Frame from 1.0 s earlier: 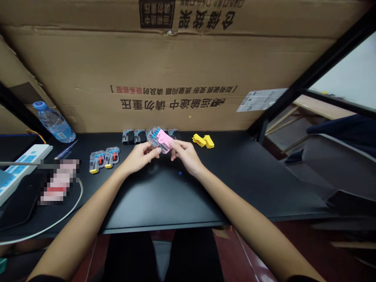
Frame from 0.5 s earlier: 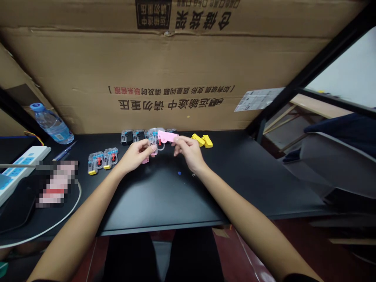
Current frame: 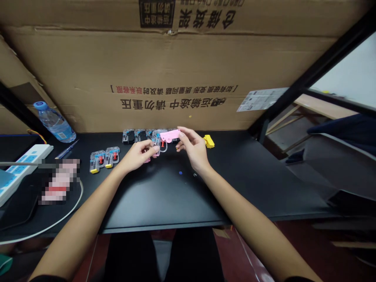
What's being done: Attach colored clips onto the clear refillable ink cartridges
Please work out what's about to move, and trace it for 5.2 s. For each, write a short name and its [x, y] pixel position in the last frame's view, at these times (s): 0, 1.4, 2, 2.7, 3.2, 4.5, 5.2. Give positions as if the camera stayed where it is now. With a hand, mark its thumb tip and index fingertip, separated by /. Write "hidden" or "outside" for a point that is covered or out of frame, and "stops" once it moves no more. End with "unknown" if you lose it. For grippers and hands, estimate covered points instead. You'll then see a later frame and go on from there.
clear cartridge with pink clip: [163, 139] [153, 153] [141, 152] [143, 156] stops
clear cartridge with yellow end: [112, 157] [112, 157] [112, 157] [118, 154] [127, 140] [157, 162] [160, 159]
clear cartridge with yellow end: [96, 161] [96, 161] [96, 161] [96, 161] [96, 161] [97, 165] [144, 151]
left hand: [162, 148]/[153, 154] [162, 160]/[161, 148] [151, 153]/[150, 141] [120, 163]/[119, 145] [134, 153]/[129, 129] [109, 152]/[107, 148] [144, 136]/[144, 134]
right hand: [177, 133]/[177, 128] [165, 150]/[170, 157] [165, 151]/[171, 157] [184, 136]/[184, 139] [183, 137]/[183, 140] [161, 160]/[155, 157] [164, 158]/[159, 160]

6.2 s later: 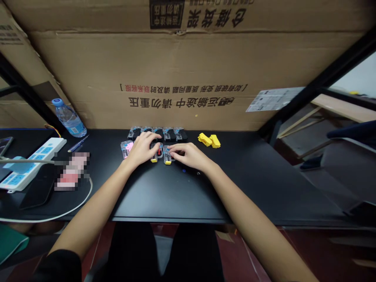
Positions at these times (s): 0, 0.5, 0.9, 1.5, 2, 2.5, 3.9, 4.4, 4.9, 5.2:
yellow plastic clip: [205, 139] [205, 139] [204, 136] [199, 150] [187, 155] [187, 155] [187, 155] [186, 154] [171, 146] [170, 146]
left hand: [158, 142]/[160, 139] [144, 143]/[136, 150] [157, 145]/[154, 148] [169, 160]/[171, 154] [169, 160]/[171, 154] [169, 160]/[171, 153] [169, 145]/[167, 141] stops
right hand: [172, 154]/[167, 156] [170, 155]/[165, 156] [196, 133]/[191, 131] [194, 145]/[194, 146] [186, 144]/[187, 146] [184, 147]/[180, 142] [172, 147]/[171, 142] [181, 159]/[188, 157] [170, 146]/[168, 136] [170, 146]/[167, 137]

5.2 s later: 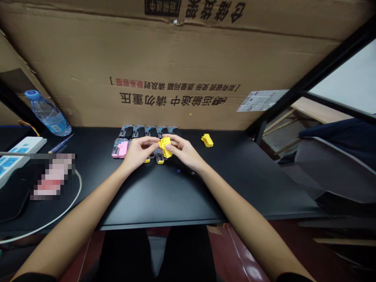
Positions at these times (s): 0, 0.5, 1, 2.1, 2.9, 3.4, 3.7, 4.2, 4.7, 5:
yellow plastic clip: [166, 146] [165, 147] [164, 147] [188, 138] [186, 141] [175, 143] [173, 146] [167, 148] stops
right hand: [164, 146]/[161, 136] [164, 146]/[161, 137] [163, 148]/[161, 138] [180, 143]/[183, 137] [177, 144]/[179, 143] [162, 147]/[163, 147] [171, 137]/[165, 139] [166, 140]/[162, 141] stops

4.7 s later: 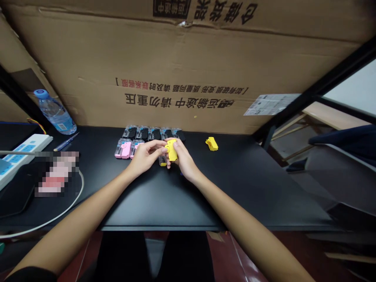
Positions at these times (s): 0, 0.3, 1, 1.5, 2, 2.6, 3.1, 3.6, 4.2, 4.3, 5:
clear cartridge with yellow end: [163, 159] [163, 159] [163, 159] [163, 159] [163, 159] [163, 159] [163, 159] [163, 159] [169, 156] [168, 152] [166, 145]
yellow plastic clip: [172, 150] [172, 150] [171, 150] [171, 150] [171, 149] [170, 150] [166, 147] [178, 138] [180, 140] stops
left hand: [168, 149]/[168, 147] [167, 149]/[166, 146] [163, 149]/[164, 151] [167, 146]/[164, 147] [168, 147]/[165, 149] [167, 148]/[165, 143] [167, 147]/[163, 140] [162, 145]/[161, 143] [168, 168]/[169, 144] [169, 165]/[168, 140] [169, 163]/[165, 135]
right hand: [171, 140]/[166, 142] [172, 140]/[166, 140] [171, 143]/[166, 141] [172, 144]/[166, 141] [171, 143]/[166, 140] [170, 144]/[164, 142] [165, 147]/[160, 145] [176, 139]/[174, 136] [181, 138]/[175, 134] [182, 137]/[175, 134] [179, 139]/[173, 136]

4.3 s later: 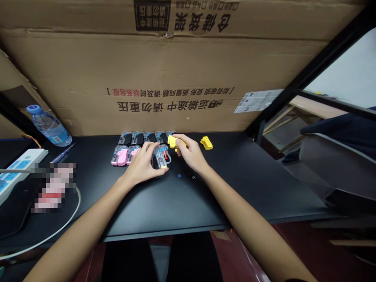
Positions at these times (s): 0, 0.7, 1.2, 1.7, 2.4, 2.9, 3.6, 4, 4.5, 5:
clear cartridge with yellow end: [162, 157] [159, 150] [159, 149] [151, 150] [153, 149] [150, 150] [153, 153] [156, 144] stops
yellow plastic clip: [175, 143] [173, 145] [171, 145] [165, 149] [165, 147] [163, 147] [166, 149] [168, 150] [165, 153] [163, 155]
left hand: [166, 168]/[163, 144] [165, 166]/[160, 139] [164, 165]/[158, 135] [160, 150]/[158, 138] [161, 148]/[157, 137] [159, 147]/[156, 138] [152, 153]/[154, 143] [159, 150]/[160, 145] [159, 148]/[157, 146] [157, 150]/[156, 145]
right hand: [176, 140]/[170, 138] [173, 142]/[168, 140] [171, 143]/[167, 141] [161, 156]/[159, 143] [165, 151]/[160, 141] [163, 152]/[159, 141] [164, 151]/[161, 146] [164, 147]/[163, 149] [160, 150]/[166, 148] [158, 157]/[163, 156]

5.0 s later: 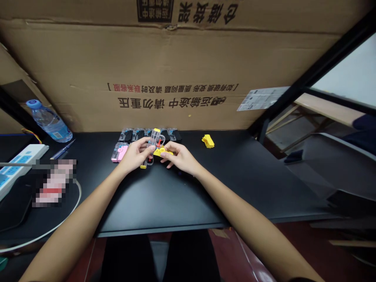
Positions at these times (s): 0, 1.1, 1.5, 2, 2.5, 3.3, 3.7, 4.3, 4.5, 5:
yellow plastic clip: [163, 153] [164, 152] [165, 149] [164, 147] [165, 146] [164, 147] [164, 147] [164, 147] [165, 146] [167, 145]
right hand: [158, 154]/[163, 153] [160, 156]/[163, 151] [161, 155]/[161, 147] [162, 153]/[161, 144] [162, 151]/[162, 144] stops

